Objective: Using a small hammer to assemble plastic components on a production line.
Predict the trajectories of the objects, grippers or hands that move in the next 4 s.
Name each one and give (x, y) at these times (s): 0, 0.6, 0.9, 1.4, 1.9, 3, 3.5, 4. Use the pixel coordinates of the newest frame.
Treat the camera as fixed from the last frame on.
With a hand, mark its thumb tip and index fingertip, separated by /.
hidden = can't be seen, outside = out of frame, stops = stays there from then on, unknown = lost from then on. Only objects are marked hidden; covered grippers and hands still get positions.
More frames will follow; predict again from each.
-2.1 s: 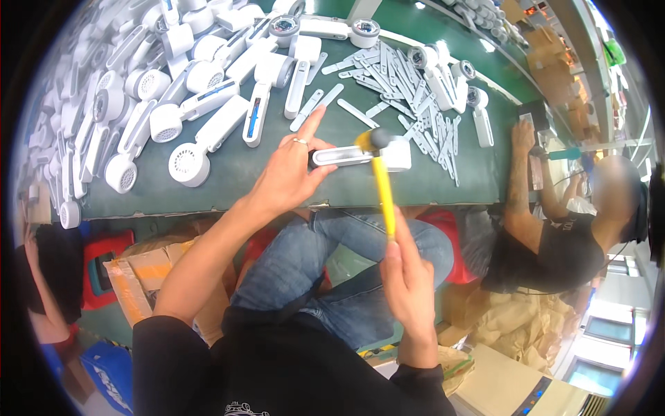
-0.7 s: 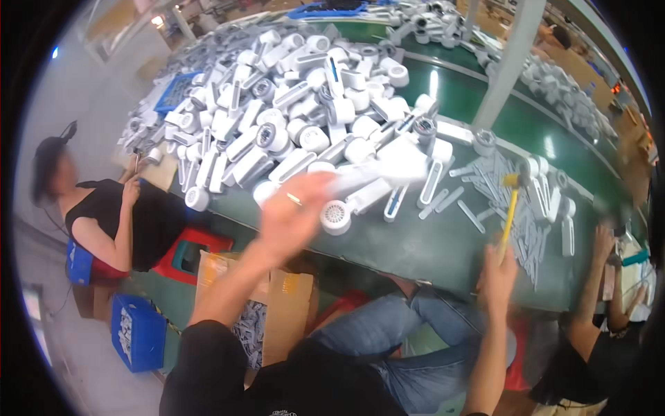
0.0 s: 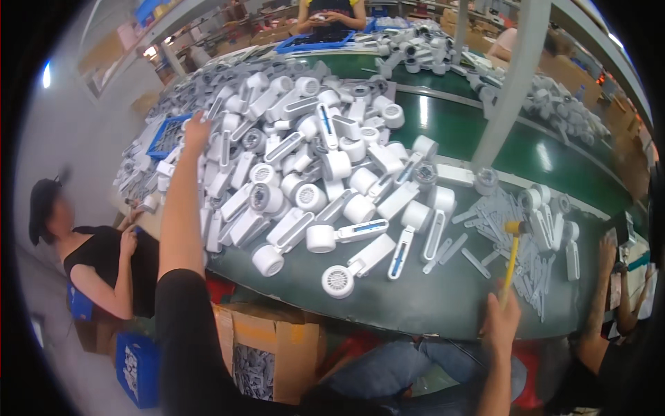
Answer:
yellow mallet with black tip: (510, 265) (579, 250) (577, 249) (525, 269) (522, 273) (468, 279) (484, 279) (500, 297)
white handheld fan body: (572, 248) (567, 241) (539, 243) (432, 298) (432, 298) (430, 297) (435, 298) (446, 301)
gray plastic cover strip: hidden hidden hidden hidden hidden (444, 299) (450, 302) (459, 304)
left hand: (206, 119)/(198, 113) (209, 230)/(209, 239) (278, 268)/(275, 276) (437, 215)/(439, 205) (452, 205)/(454, 196) (432, 306)/(438, 288) (432, 307)/(435, 297) (442, 304)/(455, 303)
right hand: (493, 296)/(496, 283) (566, 263)/(571, 269) (546, 283)/(550, 276) (496, 294)/(500, 278) (499, 290)/(497, 281) (461, 307)/(457, 299) (462, 303)/(456, 300) (490, 319)/(490, 301)

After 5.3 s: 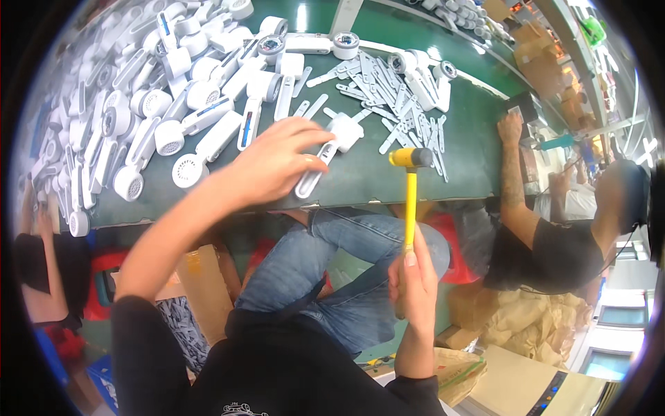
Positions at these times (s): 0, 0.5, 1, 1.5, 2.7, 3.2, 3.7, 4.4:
yellow mallet with black tip: (410, 213) (379, 175) (347, 179) (357, 177) (462, 90) (464, 100) (505, 94) (372, 128)
white handheld fan body: (328, 153) (325, 142) (321, 141) (318, 147) (330, 150) (335, 152) (290, 174) (65, 75)
white handheld fan body: (444, 85) (444, 85) (444, 85) (444, 85) (446, 82) (448, 84) (441, 86) (318, 163)
left hand: (306, 173)/(323, 166) (288, 168)/(300, 150) (289, 168)/(301, 150) (289, 169)/(294, 137) (291, 175)/(303, 150) (295, 174)/(307, 152) (245, 198)/(254, 189) (67, 83)/(59, 79)
right hand: (410, 249)/(409, 219) (368, 227)/(373, 192) (356, 222)/(365, 190) (358, 239)/(368, 193) (443, 96)/(451, 110) (441, 102)/(447, 110) (468, 119)/(477, 113) (358, 177)/(368, 163)

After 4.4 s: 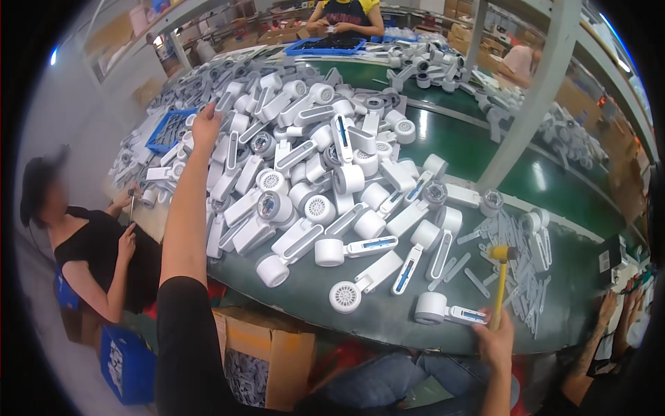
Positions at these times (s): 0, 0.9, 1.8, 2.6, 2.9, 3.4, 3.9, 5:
yellow mallet with black tip: (500, 291) (545, 311) (516, 293) (490, 297) (489, 298) (496, 351) (486, 357) (481, 349)
white handheld fan body: (451, 312) (422, 302) (433, 303) (439, 310) (437, 309) (443, 306) (447, 306) (462, 304)
gray plastic cover strip: hidden hidden (474, 309) (462, 319) (461, 320) (467, 319) (469, 320) (457, 315)
left hand: (227, 112)/(217, 99) (474, 242)/(476, 240) (440, 319)/(460, 286) (443, 321)/(453, 311) (447, 320)/(461, 313) (450, 318)/(465, 318) (452, 319)/(468, 316) (439, 324)/(453, 315)
right hand: (476, 330)/(487, 320) (529, 318)/(522, 316) (492, 319)/(488, 319) (474, 323)/(470, 319) (471, 320)/(466, 319) (487, 382)/(496, 359) (473, 388)/(486, 365) (472, 388)/(485, 362)

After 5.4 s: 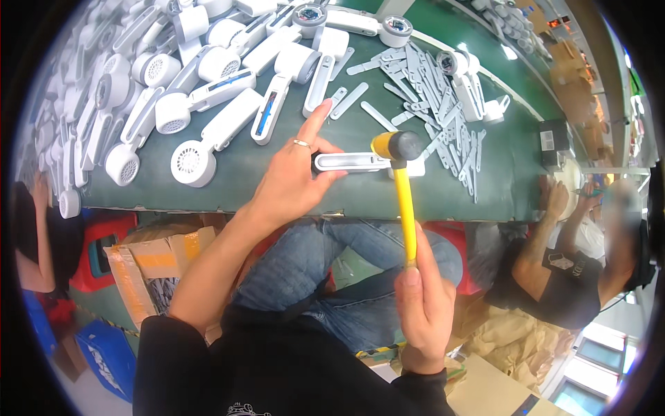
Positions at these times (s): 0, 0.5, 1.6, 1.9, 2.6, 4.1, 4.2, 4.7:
yellow mallet with black tip: (405, 208) (403, 217) (392, 196) (450, 206) (479, 152) (467, 166) (440, 164) (424, 164)
gray plastic cover strip: hidden hidden hidden hidden hidden (410, 170) (395, 176) (384, 175)
left hand: (336, 172)/(324, 102) (344, 176)/(323, 101) (342, 176)/(317, 95) (342, 172)/(319, 94) (363, 235)/(388, 202) (365, 165)/(380, 137) (354, 172)/(368, 152) (363, 179)/(383, 143)
right hand: (408, 269)/(414, 225) (391, 269)/(399, 228) (399, 252)/(404, 212) (422, 240)/(436, 210) (454, 171)/(457, 166) (431, 192)/(423, 193) (413, 193)/(407, 192) (400, 191)/(396, 179)

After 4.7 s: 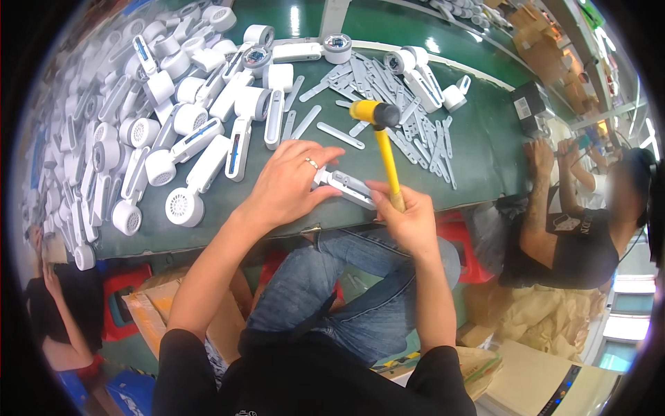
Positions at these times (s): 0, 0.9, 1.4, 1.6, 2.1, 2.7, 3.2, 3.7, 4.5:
yellow mallet with black tip: (389, 164) (380, 167) (411, 236) (400, 238) (402, 236) (390, 219) (386, 207) (365, 209) (513, 131)
white handheld fan body: (330, 180) (340, 190) (340, 190) (339, 190) (341, 192) (343, 169) (343, 173) (338, 171) (307, 200)
white handheld fan body: hidden (475, 127) (475, 127) (475, 127) (475, 127) (475, 127) (475, 127) (475, 127) (471, 109)
gray plastic cover strip: (353, 184) (355, 195) (362, 195) (361, 196) (363, 197) hidden hidden (319, 178) hidden
left hand: (332, 192)/(340, 155) (334, 200)/(346, 187) (336, 198)/(351, 190) (337, 198)/(352, 190) (338, 199)/(351, 190) (311, 200)/(321, 176) (313, 194)/(322, 177) (313, 196)/(287, 135) (257, 231)/(259, 216)
right hand: (371, 195)/(366, 185) (362, 193)/(357, 192) (411, 279)/(415, 245) (404, 279)/(409, 247) (397, 275)/(403, 243) (395, 269)/(399, 235) (373, 252)/(382, 219) (363, 259)/(365, 221) (473, 150)/(474, 153)

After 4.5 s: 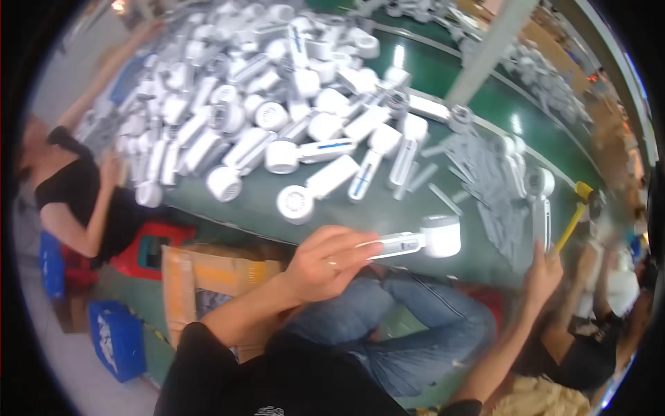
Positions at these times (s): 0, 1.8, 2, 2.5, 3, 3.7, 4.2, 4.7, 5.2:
yellow mallet with black tip: (567, 231) (497, 226) (500, 229) (474, 220) (452, 212) (451, 210) (454, 216) (466, 274) (465, 277)
white handheld fan body: (541, 205) (398, 223) (398, 223) (406, 224) (397, 221) (401, 224) (405, 225) (409, 224) (411, 225)
gray plastic cover strip: hidden hidden (456, 159) (434, 233) (418, 229) (422, 230) (425, 233) (431, 235) (432, 235)
left hand: (358, 253)/(370, 241) (453, 183)/(453, 174) (448, 167)/(443, 165) (414, 244)/(429, 217) (406, 235)/(424, 205) (405, 235)/(408, 225) (409, 235)/(428, 230) stops
right hand: (533, 240)/(532, 242) (475, 235)/(472, 227) (478, 235)/(475, 223) (451, 243)/(450, 243) (437, 237)/(435, 230) (435, 233)/(434, 229) (435, 232)/(427, 235) (457, 311)/(461, 286) (446, 310)/(453, 286)

